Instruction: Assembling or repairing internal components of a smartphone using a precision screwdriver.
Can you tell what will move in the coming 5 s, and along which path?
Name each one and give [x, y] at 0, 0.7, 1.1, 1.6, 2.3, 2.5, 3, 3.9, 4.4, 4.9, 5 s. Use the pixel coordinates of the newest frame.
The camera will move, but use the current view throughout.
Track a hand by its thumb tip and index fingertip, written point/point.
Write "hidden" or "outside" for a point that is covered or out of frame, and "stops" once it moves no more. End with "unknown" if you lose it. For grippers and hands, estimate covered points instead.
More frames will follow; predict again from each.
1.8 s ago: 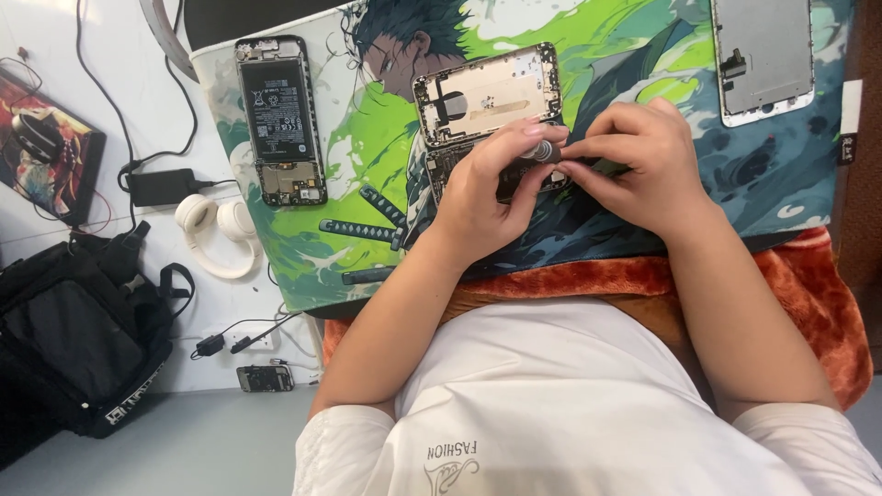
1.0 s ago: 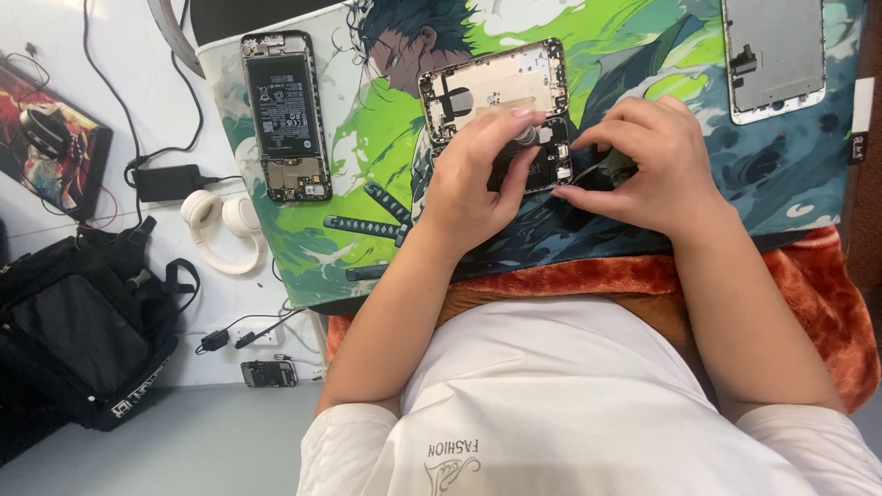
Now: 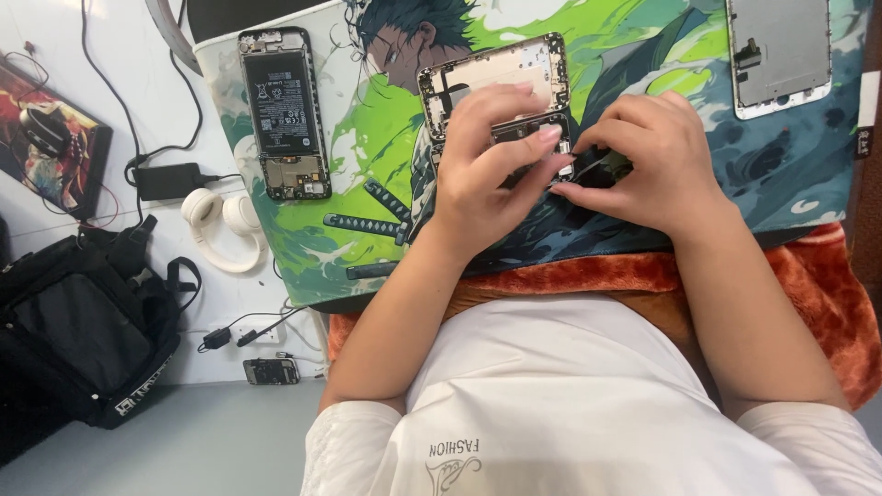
gray precision screwdriver: [540, 142] [550, 146] [546, 136] [442, 65] [451, 66] [448, 72] stops
left hand: [564, 151]/[553, 135] [579, 157]/[559, 145] [571, 138]/[553, 134] [464, 84]/[410, 41] [478, 87]/[423, 42] [476, 89]/[419, 45] stops
right hand: [551, 176]/[581, 151] [563, 166]/[583, 151] [551, 178]/[582, 149] [552, 183]/[579, 150] [540, 142]/[554, 114] [500, 108]/[513, 86] [500, 94]/[506, 97] [495, 96]/[502, 99] [492, 100]/[502, 102] [495, 103]/[500, 90] [495, 97]/[499, 102]

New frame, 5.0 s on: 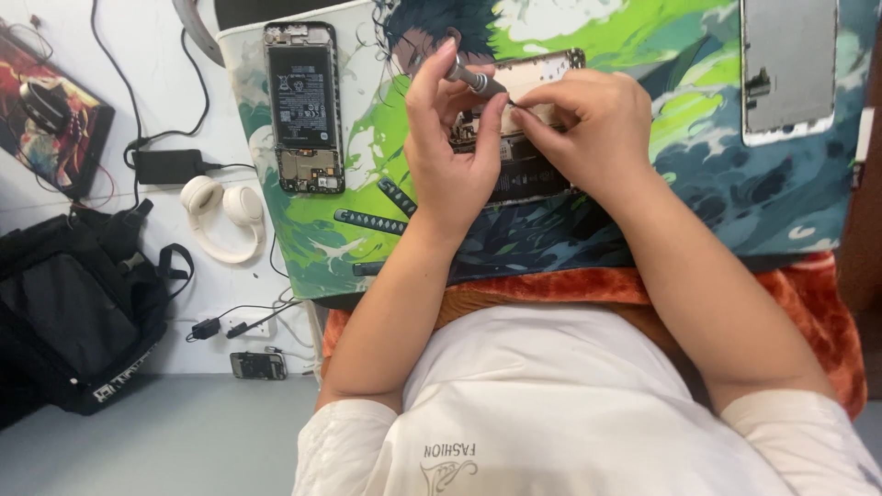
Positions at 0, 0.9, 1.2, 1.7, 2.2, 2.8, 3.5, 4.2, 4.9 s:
gray precision screwdriver: [478, 83] [495, 113] [529, 123] [530, 118] [544, 127] [551, 125] [477, 77] [503, 84] [473, 76]
left hand: [502, 103]/[453, 57] [513, 130]/[480, 91] [539, 137]/[528, 102] [539, 135]/[528, 96] [533, 124]/[567, 123] [538, 120]/[565, 123] [489, 100]/[454, 52] [512, 105]/[490, 56] [499, 93]/[443, 48]
right hand: [517, 108]/[521, 113] [569, 125]/[573, 108] [565, 197]/[594, 138] [555, 201]/[593, 153] [556, 193]/[595, 151] [554, 194]/[592, 152] [556, 196]/[593, 151] [558, 193]/[592, 151] [532, 133]/[543, 112]

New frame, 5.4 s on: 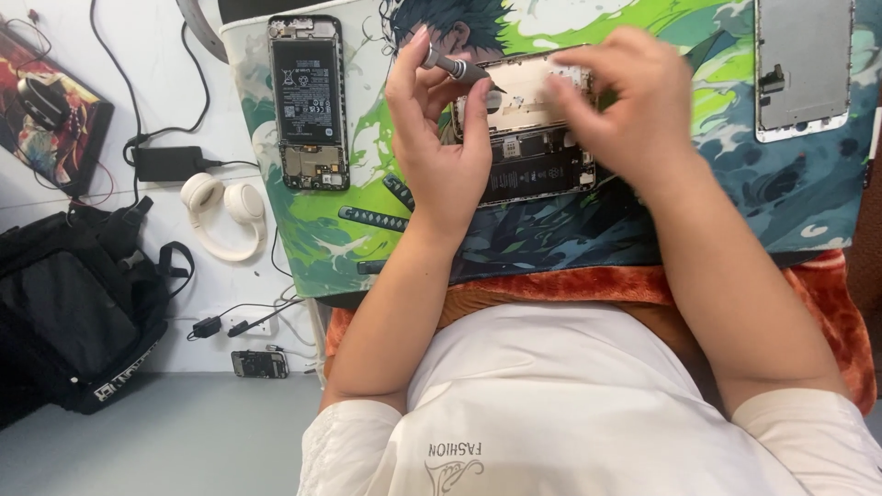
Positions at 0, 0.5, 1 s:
gray precision screwdriver: [459, 68] [498, 71] [501, 77]
left hand: [484, 86]/[427, 43] [512, 91]/[478, 40] [519, 98]/[474, 45]
right hand: [549, 73]/[554, 59] [571, 72]/[572, 64] [541, 104]/[542, 103]

